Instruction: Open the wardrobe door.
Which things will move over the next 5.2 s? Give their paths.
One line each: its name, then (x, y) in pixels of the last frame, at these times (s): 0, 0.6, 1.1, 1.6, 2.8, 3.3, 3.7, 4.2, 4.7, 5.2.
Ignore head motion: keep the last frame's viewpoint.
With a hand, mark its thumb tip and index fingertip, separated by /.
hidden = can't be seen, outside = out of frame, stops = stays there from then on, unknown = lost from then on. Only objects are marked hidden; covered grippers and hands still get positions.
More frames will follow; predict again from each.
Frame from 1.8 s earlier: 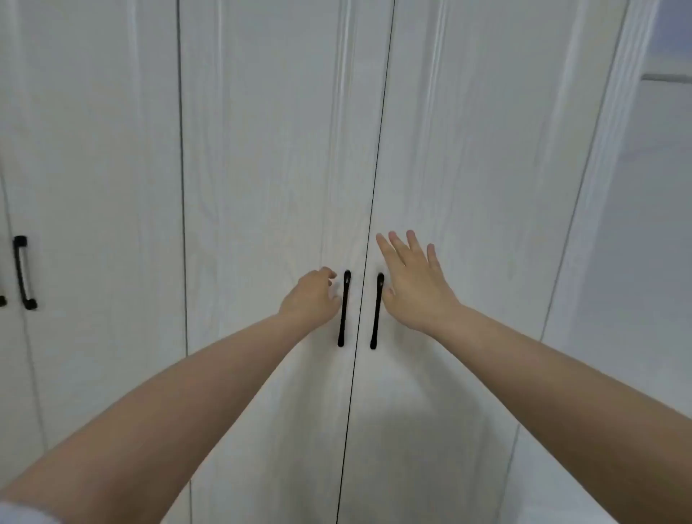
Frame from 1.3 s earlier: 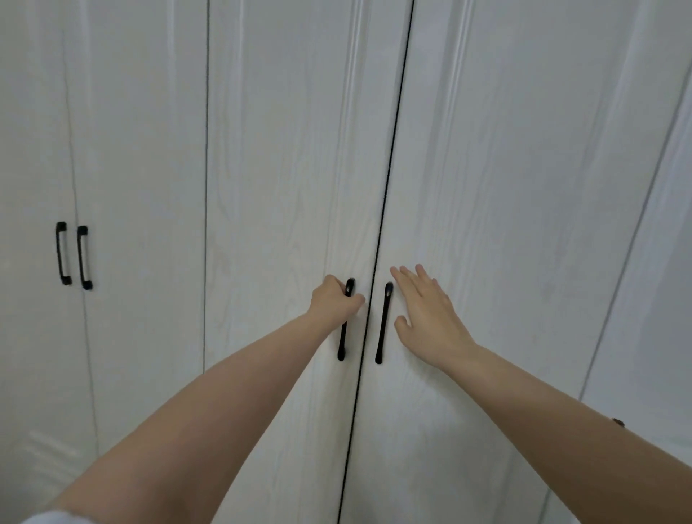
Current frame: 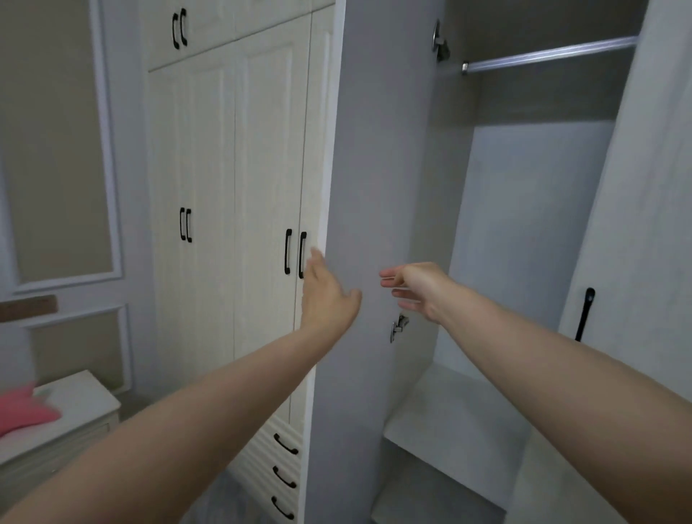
white wardrobe door with black handle: (362, 259) (359, 245) (359, 245) (359, 245) hidden hidden hidden hidden hidden hidden
white wardrobe door with black handle: (643, 281) (643, 281) (643, 281) (686, 269) outside outside outside outside stops
left hand: (354, 289)/(320, 255) (433, 304)/(421, 261) (509, 305)/(499, 280) (559, 291)/(568, 295) outside outside outside outside unknown
right hand: (395, 281)/(379, 274) (506, 297)/(525, 284) (585, 293)/(604, 290) (583, 302)/(592, 300) outside outside unknown

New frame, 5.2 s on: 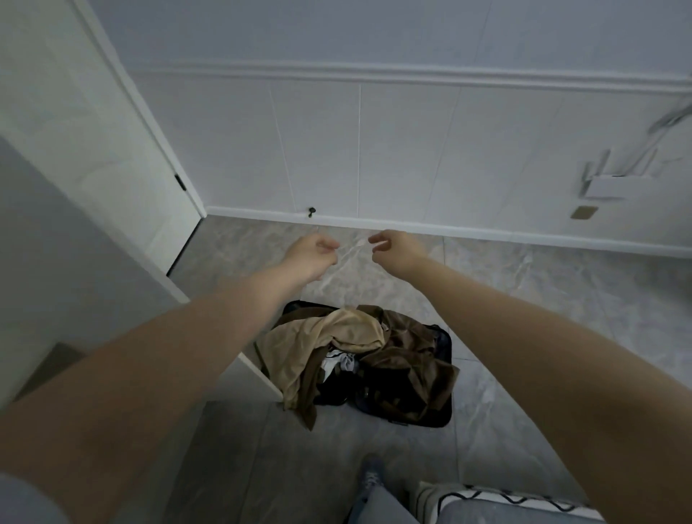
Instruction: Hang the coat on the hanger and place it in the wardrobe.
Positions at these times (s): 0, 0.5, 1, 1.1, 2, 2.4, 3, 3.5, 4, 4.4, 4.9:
olive-brown coat with beige lining: (308, 344) (308, 344) (308, 344) (308, 344) (318, 334) (326, 320) (359, 319) (394, 304) (416, 270) (462, 216) (516, 219)
left hand: (333, 256)/(340, 245) (362, 244)/(365, 237) (357, 268)/(361, 268) (354, 286)/(359, 288) (345, 326)/(348, 323) (345, 313)/(350, 312) (353, 293)/(359, 293) (370, 278)/(373, 278) (396, 204)/(397, 205) (451, 124)/(475, 110) (543, 104)/(568, 89)
right hand: (377, 252)/(370, 240) (406, 262)/(397, 260) (403, 288)/(399, 285) (401, 302)/(400, 298) (382, 325)/(392, 329) (382, 310)/(374, 312) (383, 273)/(384, 279) (400, 239)/(402, 241) (485, 227)/(468, 209) (648, 214)/(662, 179) outside

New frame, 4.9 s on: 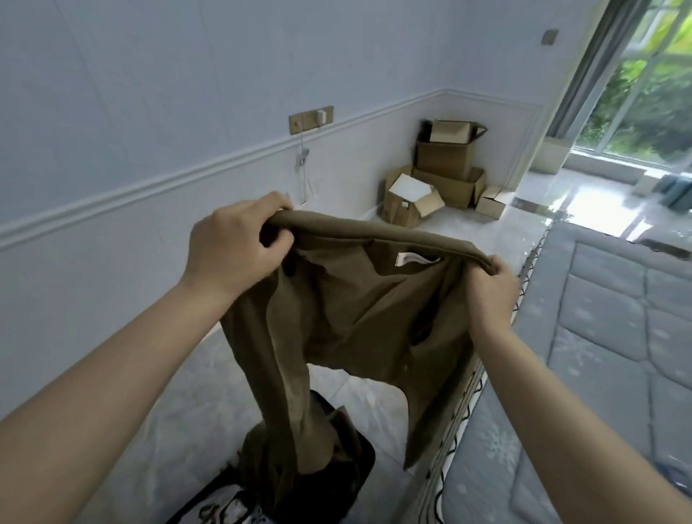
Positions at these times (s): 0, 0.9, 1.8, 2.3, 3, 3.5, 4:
olive-brown coat with beige lining: (351, 313) (662, 473) outside outside outside (690, 502) (691, 501)
left hand: (289, 222)/(294, 204) (486, 289)/(512, 283) (670, 436)/outside (674, 433)/outside (671, 457)/(659, 447) (660, 465)/(653, 452) (632, 445)/(631, 446)
right hand: (472, 267)/(467, 271) outside outside outside outside outside outside

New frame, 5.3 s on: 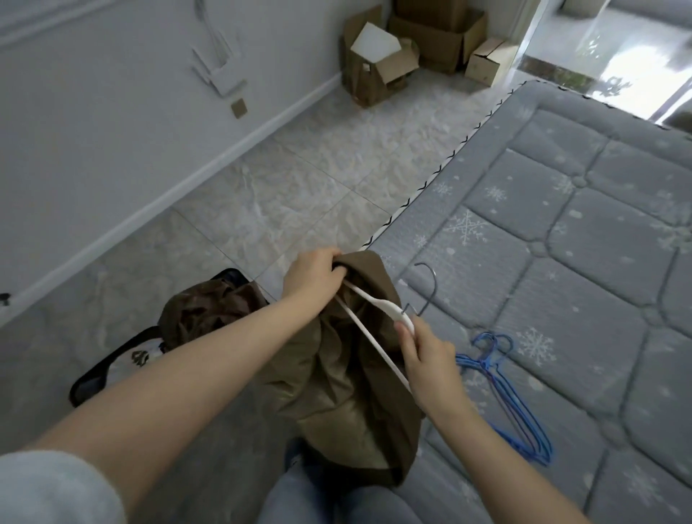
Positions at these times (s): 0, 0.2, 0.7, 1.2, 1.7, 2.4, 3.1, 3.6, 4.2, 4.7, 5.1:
olive-brown coat with beige lining: (346, 373) (319, 372) (246, 366) (222, 364) (218, 402) outside outside outside hidden hidden hidden
white hanger with metal hook: (391, 312) (361, 308) (317, 293) (313, 250) (235, 242) outside hidden hidden hidden hidden hidden
left hand: (337, 266)/(345, 266) (339, 271)/(347, 275) (272, 274)/(282, 264) (246, 254)/(235, 252) (143, 290)/(153, 270) outside outside unknown
right hand: (398, 327)/(392, 335) (354, 307)/(352, 327) (318, 297)/(314, 320) (312, 361)/(334, 345) (342, 336)/(334, 329) (171, 297)/(180, 286) outside outside unknown

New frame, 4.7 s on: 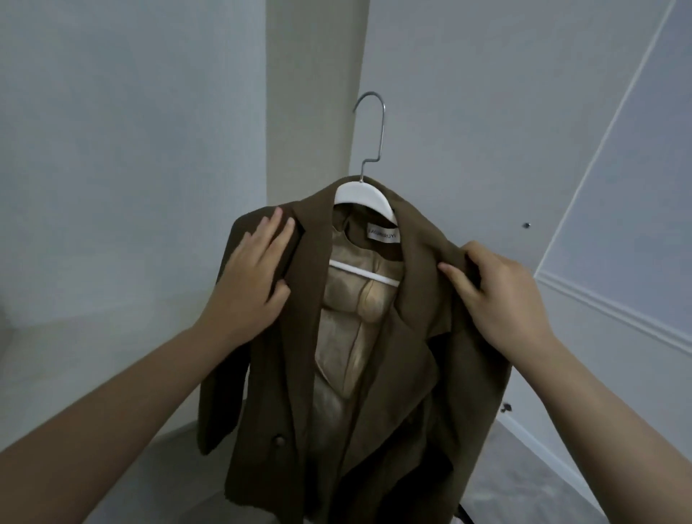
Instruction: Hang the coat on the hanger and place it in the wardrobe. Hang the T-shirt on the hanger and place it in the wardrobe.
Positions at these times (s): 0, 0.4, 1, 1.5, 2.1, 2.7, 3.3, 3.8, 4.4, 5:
olive-brown coat with beige lining: (357, 362) (282, 259) (267, 170) (297, 105) (297, 85) (286, 90) (260, 88) (270, 111) (270, 111) hidden
white hanger with metal hook: (362, 197) (249, 89) outside outside outside outside outside hidden hidden hidden
left hand: (285, 278)/(290, 220) (246, 194)/(244, 150) (210, 89)/(220, 64) (208, 56)/(213, 35) (211, 56)/(215, 36) (267, 93)/(227, 59) (266, 174)/(272, 175) (273, 273)/(279, 273) (404, 435)/(411, 451) outside
right hand: (443, 267)/(461, 277) (349, 164)/(367, 174) (308, 17)/(329, 26) outside outside outside (275, 160)/(290, 137) (295, 305)/(294, 300) (402, 464)/(396, 457) outside

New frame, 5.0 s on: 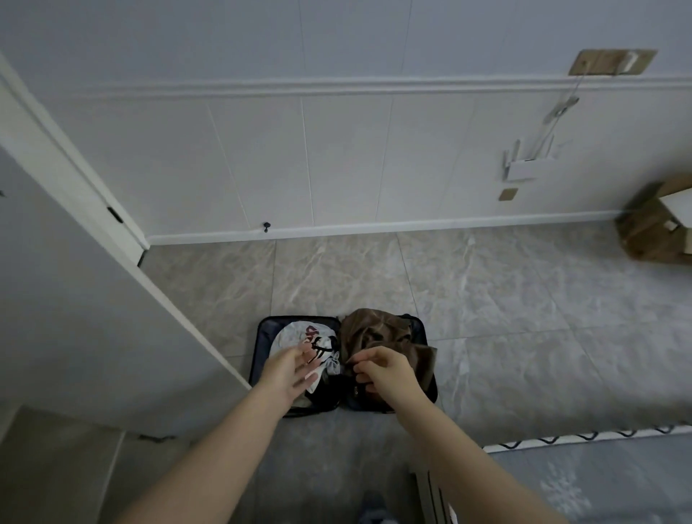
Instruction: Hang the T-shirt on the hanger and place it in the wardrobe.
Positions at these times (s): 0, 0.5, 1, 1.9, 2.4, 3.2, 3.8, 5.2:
white T-shirt with black trim and red letters: (316, 346) (316, 346) (316, 346) (316, 346) (310, 341) (306, 312) (340, 251) (492, 345)
left hand: (305, 351)/(313, 350) (287, 334)/(288, 335) (294, 318)/(297, 320) (290, 342)/(294, 338) (293, 372)/(295, 368) (299, 314)/(312, 322) (336, 279)/(337, 259) (451, 213)/(500, 196)
right hand: (361, 365)/(354, 363) (354, 315)/(348, 314) (350, 303)/(341, 302) (330, 341)/(328, 342) (310, 355)/(314, 340) (312, 311)/(313, 320) (345, 226)/(339, 231) outside

